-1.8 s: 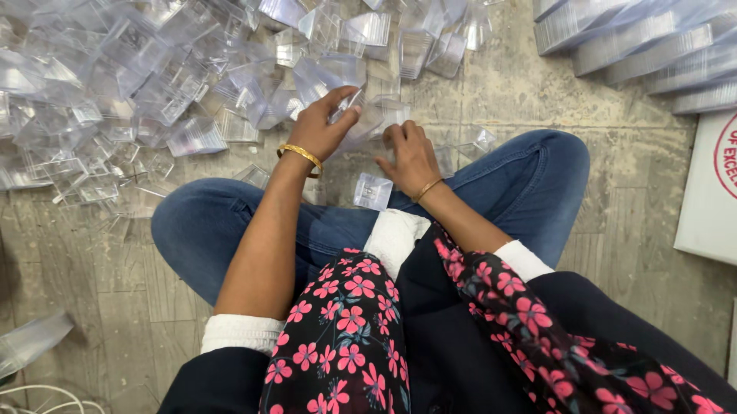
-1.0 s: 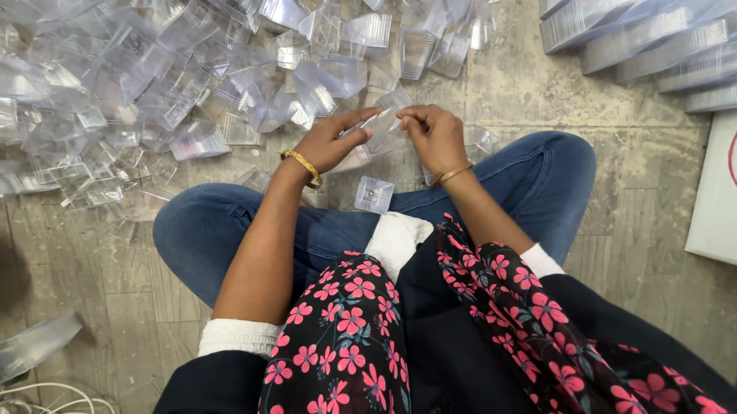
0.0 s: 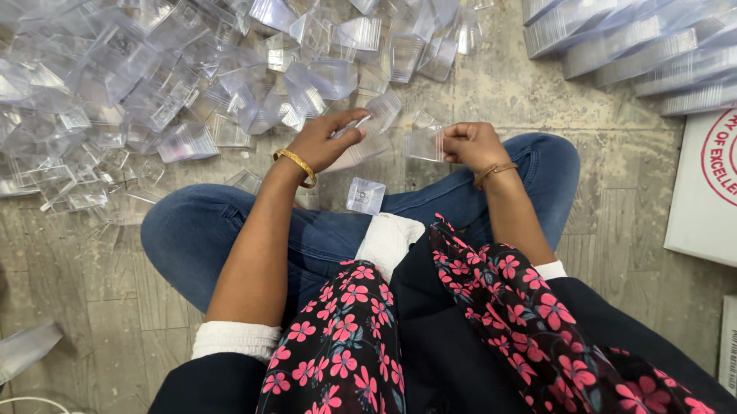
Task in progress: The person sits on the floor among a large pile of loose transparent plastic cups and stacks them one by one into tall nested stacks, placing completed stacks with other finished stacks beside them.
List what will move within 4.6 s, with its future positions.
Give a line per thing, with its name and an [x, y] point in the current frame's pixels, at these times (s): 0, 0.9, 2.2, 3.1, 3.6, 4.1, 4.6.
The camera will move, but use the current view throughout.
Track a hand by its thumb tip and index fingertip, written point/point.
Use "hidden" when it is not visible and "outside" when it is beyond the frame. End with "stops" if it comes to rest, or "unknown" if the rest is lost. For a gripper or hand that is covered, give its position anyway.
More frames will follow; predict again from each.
tall stack of clear plastic cups: [357, 147] [339, 155] [346, 151] [356, 164] [350, 156] [345, 149] [348, 172]
short stack of clear plastic cups: [405, 55] [405, 55] [407, 64] [406, 126] [437, 119] [390, 190] [404, 139]
left hand: [361, 134]/[367, 114] [349, 114]/[343, 120] [357, 112]/[354, 112] [375, 137]/[381, 124] [366, 121]/[375, 118] [351, 101]/[355, 122] [367, 117]/[373, 135]
right hand: [440, 141]/[437, 141] [372, 95]/[380, 80] [408, 70]/[405, 38] [415, 155]/[421, 102] [440, 148]/[451, 103] [394, 207]/[399, 163] [410, 167]/[421, 112]

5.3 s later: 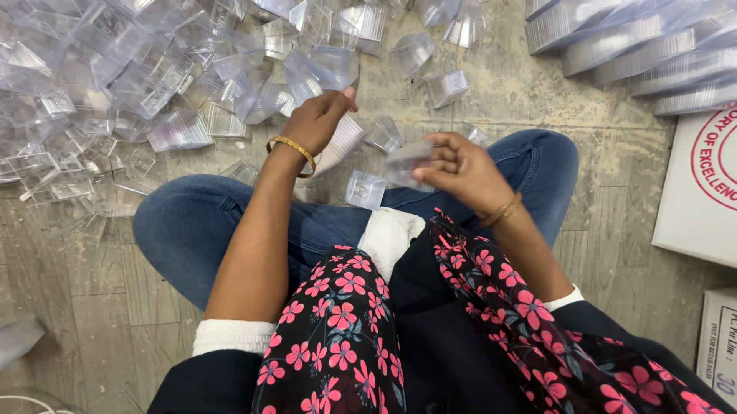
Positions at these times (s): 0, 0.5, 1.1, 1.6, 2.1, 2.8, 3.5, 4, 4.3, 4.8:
tall stack of clear plastic cups: [336, 143] [356, 171] [341, 124] [360, 90] [342, 79] [359, 129] [360, 115] [345, 114] [356, 130] [531, 76]
clear plastic cup: [472, 137] [472, 137] [465, 110] [390, 140] [381, 134] hidden hidden hidden hidden hidden
clear plastic cup: [411, 53] [411, 53] [411, 53] [411, 53] [411, 53] [421, 49] [385, 147] hidden hidden hidden
left hand: [349, 92]/[351, 110] [373, 133]/[388, 126] [331, 74]/[351, 78] [342, 70]/[318, 40] [353, 97]/[302, 36] [353, 84]/[356, 65] [335, 75]/[348, 50] [309, 71]/[353, 76] [335, 90]/[378, 105] [313, 86]/[327, 79]
right hand: [420, 175]/[422, 140] [387, 146]/[377, 137] [469, 124]/[479, 96] [400, 139]/[394, 120] [395, 143]/[392, 119] [429, 36]/[434, 21] [391, 140]/[382, 114] [368, 178]/[384, 113] [351, 212]/[377, 97] [565, 83]/[551, 70]

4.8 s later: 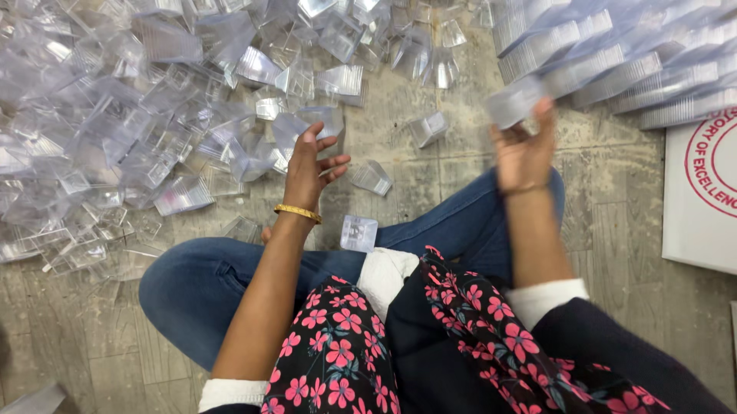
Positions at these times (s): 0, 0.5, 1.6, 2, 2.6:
tall stack of clear plastic cups: [515, 103] [545, 78] stops
bunch of loose clear plastic cups: [288, 136] [288, 136] [275, 138] [338, 113] [395, 128]
left hand: [307, 136]/[320, 126] [277, 132]/[281, 123] [206, 112]/[189, 123] [291, 108]/[261, 87] [260, 130]/[268, 118]
right hand: [547, 108]/[533, 96] [520, 105]/[529, 91] [468, 119]/[470, 117] [469, 121]/[473, 120] [444, 138]/[440, 129]

